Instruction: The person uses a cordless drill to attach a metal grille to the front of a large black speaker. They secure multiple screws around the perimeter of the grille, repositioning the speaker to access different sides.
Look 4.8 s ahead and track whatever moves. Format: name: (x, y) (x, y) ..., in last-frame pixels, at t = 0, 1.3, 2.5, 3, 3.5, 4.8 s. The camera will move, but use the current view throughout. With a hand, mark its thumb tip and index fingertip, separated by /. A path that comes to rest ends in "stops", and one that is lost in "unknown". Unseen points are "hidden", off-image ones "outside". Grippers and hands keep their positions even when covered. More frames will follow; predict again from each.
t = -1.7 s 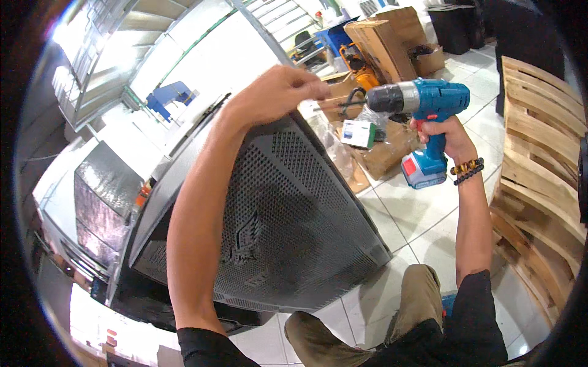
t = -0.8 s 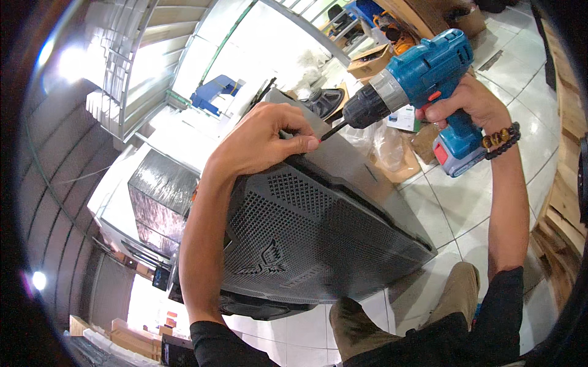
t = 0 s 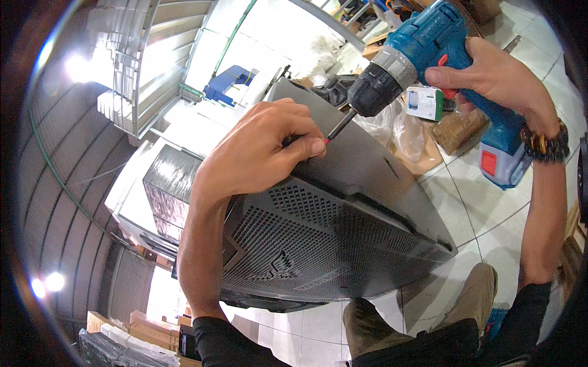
blue cordless drill with red-tipped bit: (434, 53) (433, 56) (495, 181) (496, 186) (490, 180) (486, 183)
left hand: (323, 147)/(312, 143) (437, 52)/(414, 39) (496, 192)/(481, 165) (500, 192)/(487, 173) (484, 182)/(476, 157) (496, 176)/(479, 170)
right hand: (428, 75)/(451, 90) (419, 79)/(449, 51) (481, 200)/(499, 184) (482, 205)/(501, 193) (481, 189)/(496, 175) (489, 193)/(501, 187)

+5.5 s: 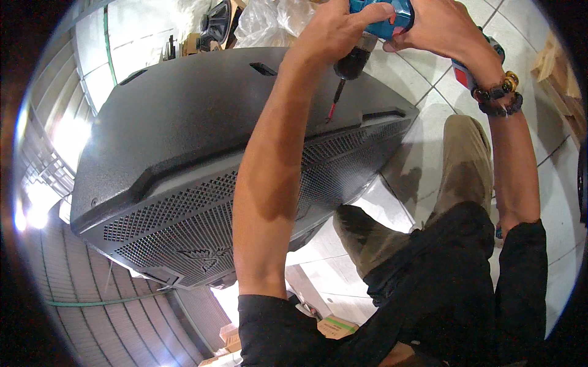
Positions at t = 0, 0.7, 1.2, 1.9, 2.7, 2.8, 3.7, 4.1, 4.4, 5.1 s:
blue cordless drill with red-tipped bit: (386, 20) (455, 44) (447, 60) (441, 60) (439, 59) (442, 61) (436, 59) (434, 58) (435, 58) (445, 46)
left hand: (393, 7)/(374, 12) (463, 58)/(438, 37) (454, 59)/(443, 51) (447, 56)/(439, 55) (444, 53)/(442, 64) (446, 55)/(447, 64) (438, 48)/(438, 60) (435, 48)/(434, 60) (437, 47)/(436, 60) (428, 177)/(427, 161)
right hand: (397, 45)/(423, 23) (456, 74)/(472, 51) (454, 78)/(472, 67) (451, 76)/(466, 68) (449, 78)/(462, 73) (452, 81)/(462, 76) (450, 72)/(462, 66) (451, 72)/(463, 66) (451, 75)/(463, 67) (452, 63)/(452, 52)

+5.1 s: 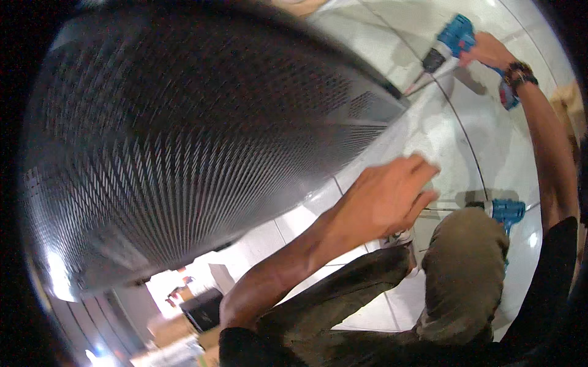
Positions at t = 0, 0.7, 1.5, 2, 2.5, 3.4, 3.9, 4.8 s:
blue cordless drill with red-tipped bit: (458, 40) (526, 83) (520, 96) stops
black metal speaker grille with eagle logo: (198, 161) (198, 161) (140, 193) (191, 165) (188, 140) (201, 134) (169, 251) (189, 242)
left hand: (433, 198)/(432, 172) (107, 290)/(90, 284) unknown
right hand: (465, 60)/(465, 50) (514, 81)/(521, 85) unknown

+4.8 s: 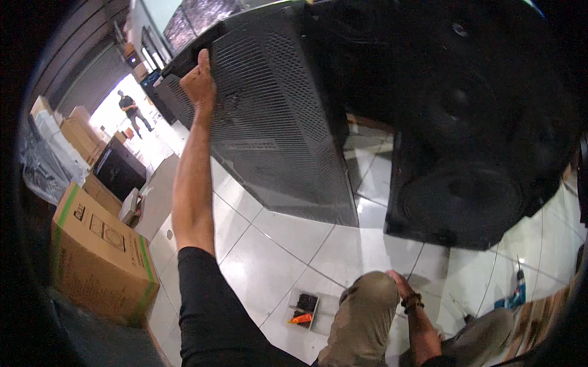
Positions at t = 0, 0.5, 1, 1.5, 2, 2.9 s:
black metal speaker grille with eagle logo: (271, 138) (280, 123) (285, 126) (267, 141) (278, 161) (303, 205)
left hand: (209, 51)/(208, 72) (233, 45)/(222, 50) (254, 42)/(237, 44) (253, 40)/(242, 42) unknown
right hand: (384, 280)/(385, 272) (385, 282)/(385, 276) (341, 171)/(353, 165) (337, 175)/(351, 178) (447, 257)/(449, 251) (459, 316)/(462, 307)

